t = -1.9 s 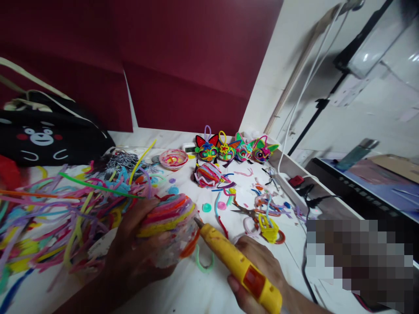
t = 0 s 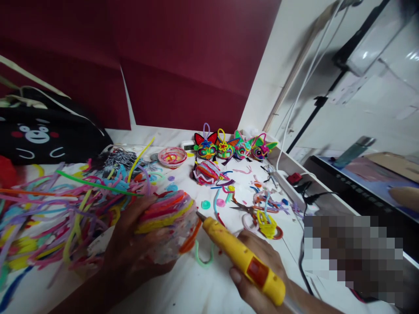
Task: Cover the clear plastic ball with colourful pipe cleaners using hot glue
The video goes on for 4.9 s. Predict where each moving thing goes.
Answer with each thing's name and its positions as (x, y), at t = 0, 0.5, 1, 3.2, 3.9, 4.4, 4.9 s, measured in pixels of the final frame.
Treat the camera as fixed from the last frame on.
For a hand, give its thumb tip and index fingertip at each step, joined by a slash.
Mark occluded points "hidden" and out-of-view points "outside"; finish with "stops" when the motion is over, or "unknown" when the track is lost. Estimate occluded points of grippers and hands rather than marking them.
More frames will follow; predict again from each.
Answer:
clear plastic ball with pipe cleaner stripes: (168, 227) (145, 206) (150, 208) hidden (156, 219) (169, 226) (168, 226)
yellow hot glue gun: (242, 257) (195, 304) outside outside stops
short red pipe cleaner: (221, 222) (221, 222) (221, 222) (229, 223) (234, 202) (195, 219) (205, 226)
left hand: (169, 244)/(167, 232) (163, 217)/(125, 187) (166, 222)/(136, 193) unknown
right hand: (237, 269)/(236, 266) outside/(201, 295) outside/(205, 306) (222, 210)/(220, 212) (230, 194)/(228, 196) (199, 223)/(191, 229) (194, 227)/(187, 241)

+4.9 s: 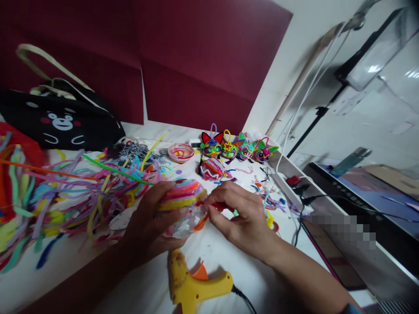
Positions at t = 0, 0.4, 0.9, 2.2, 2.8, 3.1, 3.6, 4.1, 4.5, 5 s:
short red pipe cleaner: (216, 206) (212, 211) hidden hidden hidden (204, 209) (203, 209) (202, 209) hidden hidden
left hand: (183, 223)/(183, 214) (184, 224)/(184, 213) (183, 223)/(184, 212) (185, 234)/(191, 216) (184, 240)/(189, 223) (180, 224)/(190, 217) (179, 223)/(183, 204) (182, 235)/(188, 219) (185, 234)/(190, 219) (184, 237)/(186, 223)
right hand: (209, 204)/(204, 213) (206, 207)/(201, 216) (206, 209)/(196, 214) (204, 211)/(197, 221) (209, 214)/(207, 213) (195, 222)/(210, 210) (194, 227)/(212, 208) (195, 221)/(211, 210) (196, 218)/(212, 213) (192, 222)/(213, 213)

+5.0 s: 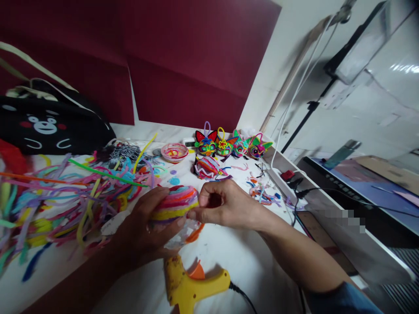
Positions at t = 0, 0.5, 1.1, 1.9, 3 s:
left hand: (180, 239)/(180, 224) (179, 239)/(182, 224) (181, 244)/(183, 221) (175, 236)/(177, 223) (172, 244)/(175, 223)
right hand: (185, 223)/(207, 212) (184, 223)/(203, 212) (187, 224)/(204, 214) (196, 220)/(207, 210) (204, 222)/(208, 211)

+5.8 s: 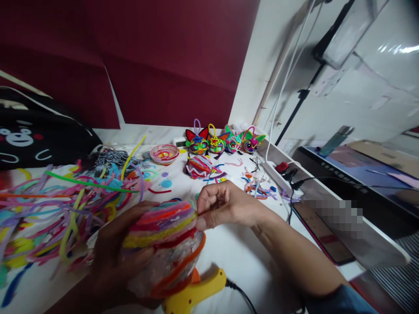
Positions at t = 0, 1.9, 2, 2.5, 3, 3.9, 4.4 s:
clear plastic ball with pipe cleaner stripes: hidden (166, 238) (166, 236) (170, 222) (172, 223) (171, 228) (168, 228)
short red pipe cleaner: (177, 240) (175, 223) (174, 221) (176, 209) (178, 208) (179, 216) (183, 214)
right hand: (195, 245)/(201, 217) (191, 221)/(186, 201) (191, 218)/(187, 199) (188, 211)/(191, 193) (180, 214)/(192, 196) (175, 221)/(189, 200) (192, 217)/(195, 209)

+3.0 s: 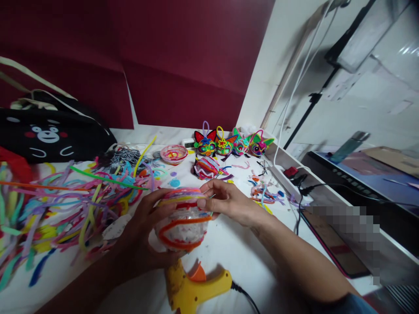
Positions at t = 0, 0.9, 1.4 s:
left hand: (177, 238)/(177, 206) (174, 241)/(184, 214) (176, 237)/(180, 216)
right hand: (191, 211)/(201, 195) (186, 218)/(198, 199) (202, 215)/(204, 208)

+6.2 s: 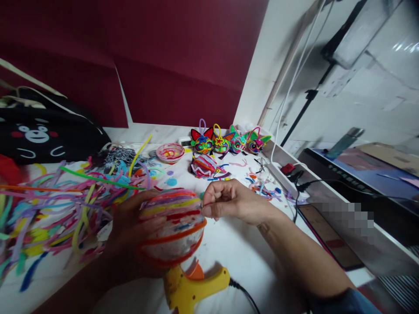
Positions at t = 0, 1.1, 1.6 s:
yellow hot glue gun: (187, 290) (189, 287) (241, 240)
short red pipe cleaner: hidden (165, 183) (172, 194)
right hand: (196, 226)/(207, 210) (212, 298)/(194, 275) (235, 255)/(231, 233)

